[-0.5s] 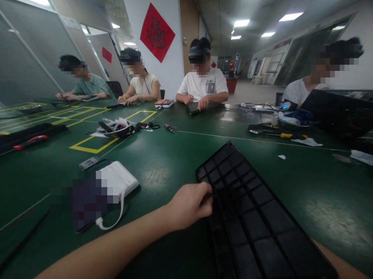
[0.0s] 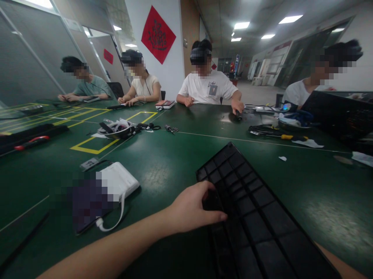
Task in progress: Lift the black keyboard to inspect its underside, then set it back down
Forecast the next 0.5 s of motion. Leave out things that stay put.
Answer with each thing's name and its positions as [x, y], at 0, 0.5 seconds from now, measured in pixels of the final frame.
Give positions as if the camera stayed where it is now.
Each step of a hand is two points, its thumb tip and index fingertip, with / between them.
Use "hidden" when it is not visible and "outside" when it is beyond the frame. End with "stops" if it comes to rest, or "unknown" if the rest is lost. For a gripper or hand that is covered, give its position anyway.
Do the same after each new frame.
black keyboard: [255, 222] [212, 171]
left hand: [223, 214]/[215, 192] [194, 173]/[187, 165]

